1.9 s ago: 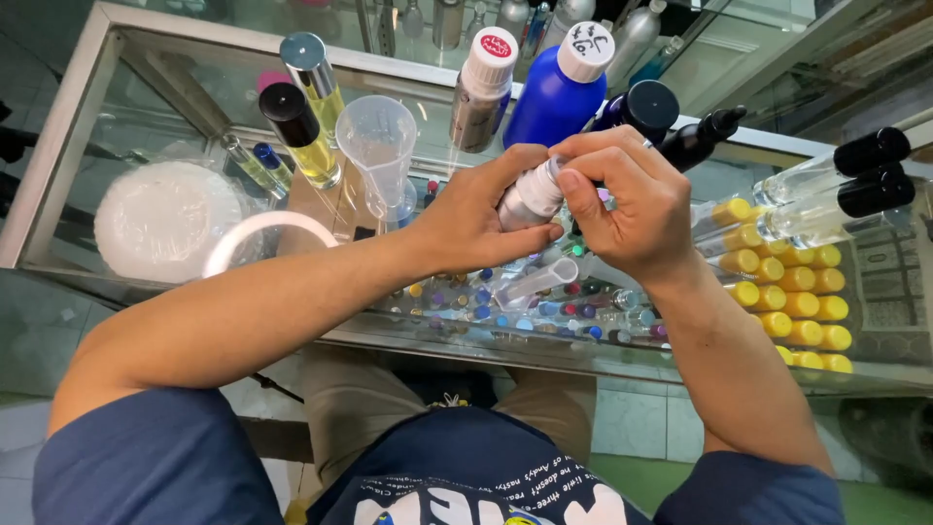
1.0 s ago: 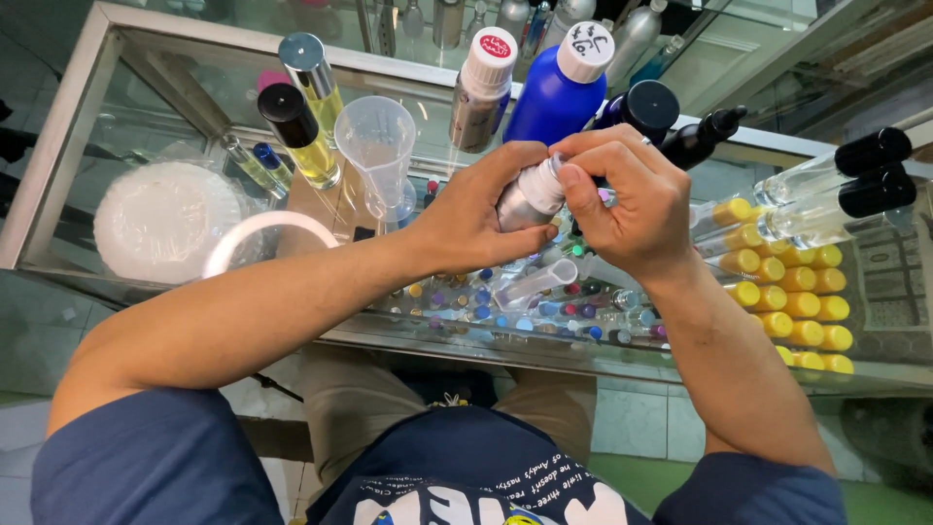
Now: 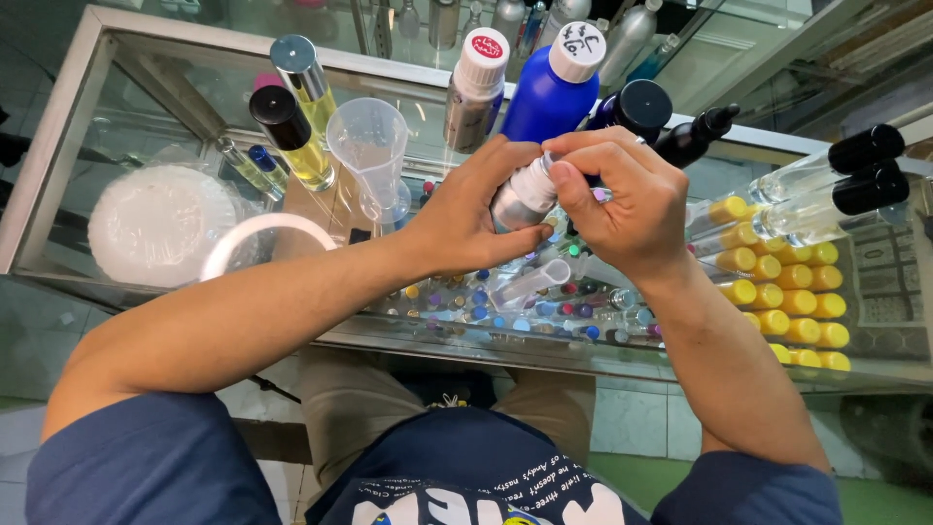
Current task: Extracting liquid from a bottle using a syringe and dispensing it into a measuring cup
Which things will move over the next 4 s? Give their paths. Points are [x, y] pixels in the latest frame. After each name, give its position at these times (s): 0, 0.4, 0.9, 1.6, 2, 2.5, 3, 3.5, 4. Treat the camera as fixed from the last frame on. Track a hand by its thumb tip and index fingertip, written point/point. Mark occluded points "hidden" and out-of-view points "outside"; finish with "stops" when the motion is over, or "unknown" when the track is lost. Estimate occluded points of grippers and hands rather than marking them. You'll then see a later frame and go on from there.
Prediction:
small translucent plastic stopper: [550, 162] [553, 157] [550, 156] [557, 161] [582, 150] [566, 187] [560, 195] stops
clear plastic syringe with needle: hidden hidden hidden hidden [609, 273] [609, 273] [604, 265] [598, 258] [593, 251]
left hand: [549, 228]/[551, 158] [544, 231]/[548, 151] [546, 229]/[540, 155] [547, 229]/[546, 160] [541, 230]/[541, 165] [538, 240]/[540, 174] [530, 234]/[546, 171] [541, 246]/[540, 183] [528, 246]/[536, 186]
right hand: [556, 158]/[557, 174] [552, 159]/[564, 168] [555, 155]/[562, 170] [546, 169]/[557, 175] [581, 146]/[593, 99] [569, 200]/[565, 181] [551, 208]/[561, 190] [585, 282]/[589, 253] [597, 272]/[595, 230]

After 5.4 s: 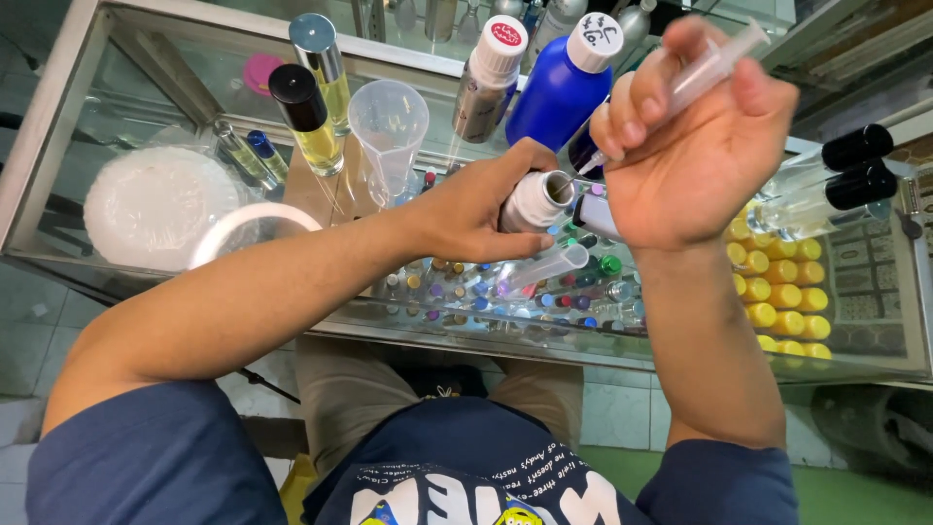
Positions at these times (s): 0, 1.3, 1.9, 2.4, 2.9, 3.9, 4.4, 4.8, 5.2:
clear plastic syringe with needle: [691, 83] [683, 122] [692, 130] [692, 130] [697, 102] [746, 94] [768, 86] [811, 96] [802, 107]
left hand: [547, 243]/[552, 180] [553, 253]/[561, 186] [553, 250]/[560, 183] [553, 250]/[560, 184] [552, 247]/[558, 181] [546, 223]/[559, 187] [536, 232]/[567, 157] [542, 263]/[567, 177] [552, 285]/[576, 242]
right hand: [745, 66]/[668, 42] [742, 90]/[662, 151] [769, 95]/[667, 161] [787, 95]/[669, 163] [746, 112]/[666, 122] [796, 77]/[865, 38] [834, 66]/[894, 36] [880, 72]/[840, 61] [871, 76]/[825, 69]

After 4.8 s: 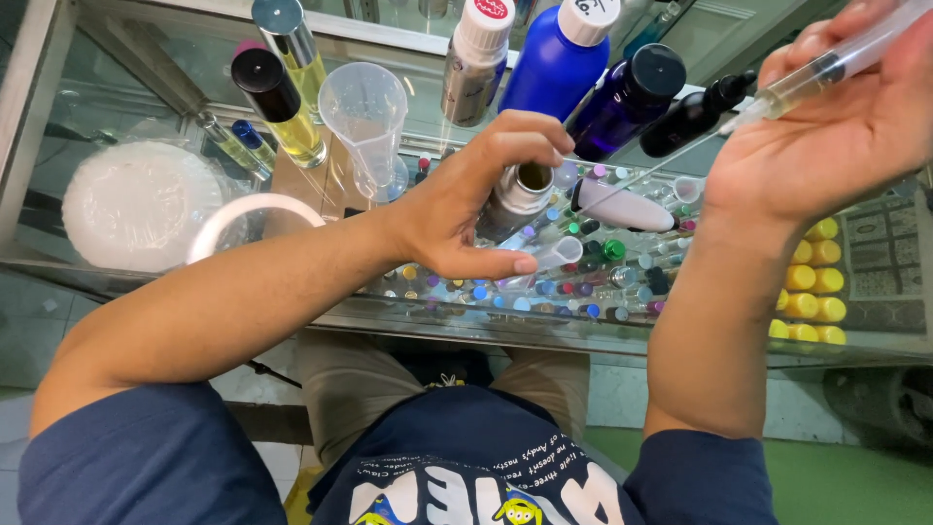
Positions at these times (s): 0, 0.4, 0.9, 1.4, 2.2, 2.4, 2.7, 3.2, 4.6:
clear plastic syringe with needle: [834, 64] [824, 78] [819, 94] [820, 97] [816, 93] [817, 94] [819, 92] [812, 93] [809, 95]
left hand: [534, 260]/[559, 165] [545, 283]/[572, 235] [554, 278]/[565, 246] [555, 274]/[560, 245] [550, 268]/[557, 247] [552, 269]/[558, 241] [552, 268]/[553, 245] [553, 271]/[556, 243] [556, 269]/[560, 241]
right hand: [916, 34]/[868, 22] [906, 39]/[850, 33] [899, 58]/[848, 46] [901, 63]/[843, 53] [914, 51]/[865, 60] [918, 54]/[859, 59] [917, 59]/[915, 34] [906, 58]/outside [899, 57]/outside

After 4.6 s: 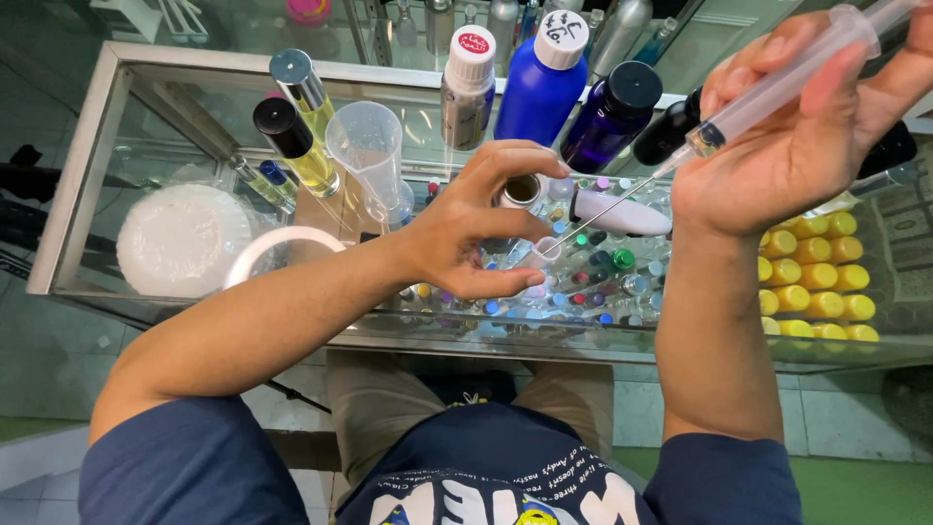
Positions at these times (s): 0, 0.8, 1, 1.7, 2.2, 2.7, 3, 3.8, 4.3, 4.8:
clear plastic syringe with needle: [765, 96] [770, 91] [772, 92] [801, 86] [678, 113] [598, 129] [601, 136] [597, 142] [601, 148] [604, 149]
left hand: [543, 273]/[547, 247] [545, 274]/[544, 251] [545, 275]/[545, 251] [542, 286]/[536, 245] [534, 220]/[541, 182] [542, 228]/[546, 189] [542, 236]/[537, 207] [542, 235]/[544, 203] stops
right hand: [842, 55]/[888, 9] [839, 55]/[899, 1] [833, 57]/[894, 8] [882, 69]/outside [703, 100]/[783, 24] [635, 113]/[587, 76] [632, 113]/[585, 127] [625, 120]/[587, 167] [644, 116]/[592, 174] [659, 115]/[595, 176]

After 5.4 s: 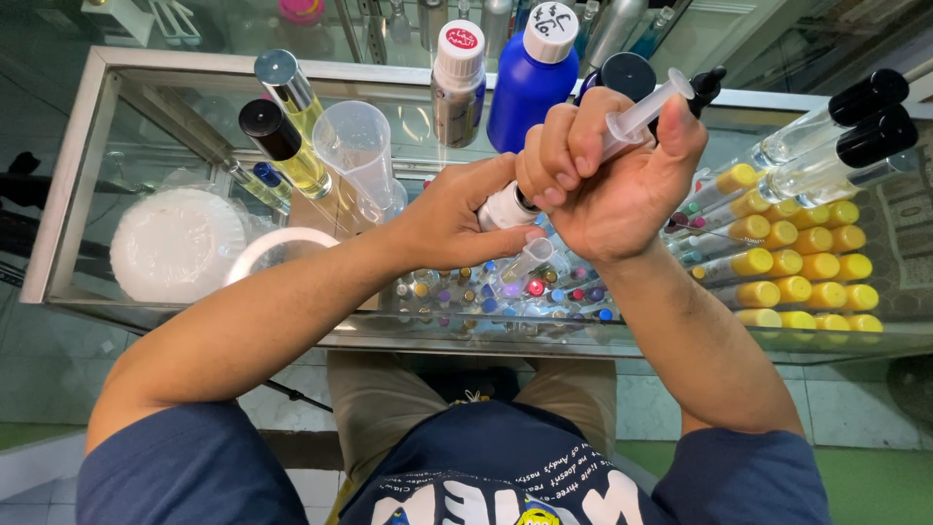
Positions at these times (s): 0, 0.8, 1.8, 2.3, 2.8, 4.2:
small silver aluminium bottle: [504, 209] [505, 209] [508, 200] [506, 198] [504, 201] [486, 204]
clear plastic syringe with needle: [598, 143] [605, 145] [567, 117] [595, 103] [636, 103] [700, 60]
left hand: [537, 235]/[540, 203] [539, 236]/[541, 204] [538, 229]/[528, 198] [536, 225]/[535, 182] [534, 224]/[535, 185] [509, 233]/[520, 159]
right hand: [668, 101]/[591, 172] [694, 97]/[596, 177] [536, 143]/[534, 111] [569, 136]/outside [615, 123]/[806, 19] [707, 41]/outside

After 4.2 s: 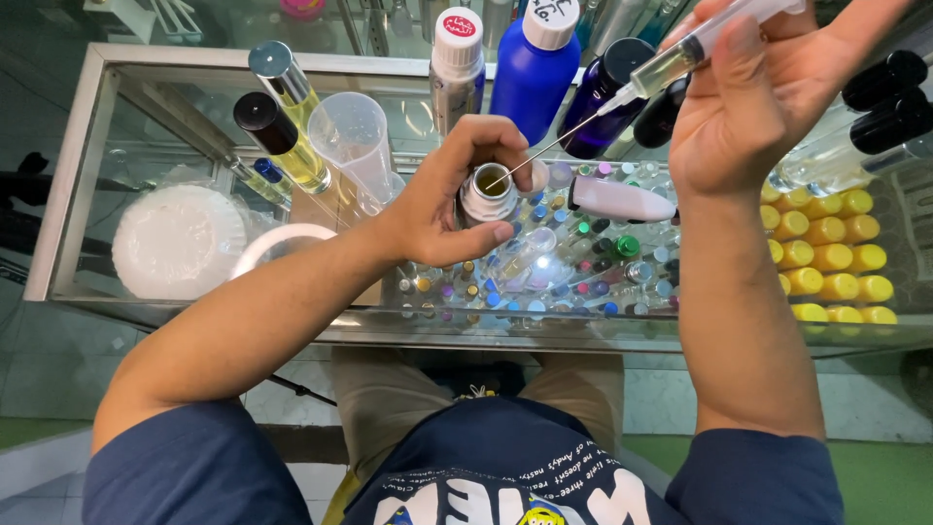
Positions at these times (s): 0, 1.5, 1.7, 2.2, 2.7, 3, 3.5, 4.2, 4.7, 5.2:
clear plastic syringe with needle: [707, 44] [772, 43] [770, 48] [779, 46] [780, 47] [780, 48] [776, 50] stops
left hand: [510, 226]/[520, 150] [545, 268]/[538, 236] stops
right hand: [715, 23]/outside [797, 19]/outside [797, 23]/outside [806, 20]/outside [811, 20]/outside [810, 20]/outside [812, 17]/outside [817, 19]/outside stops

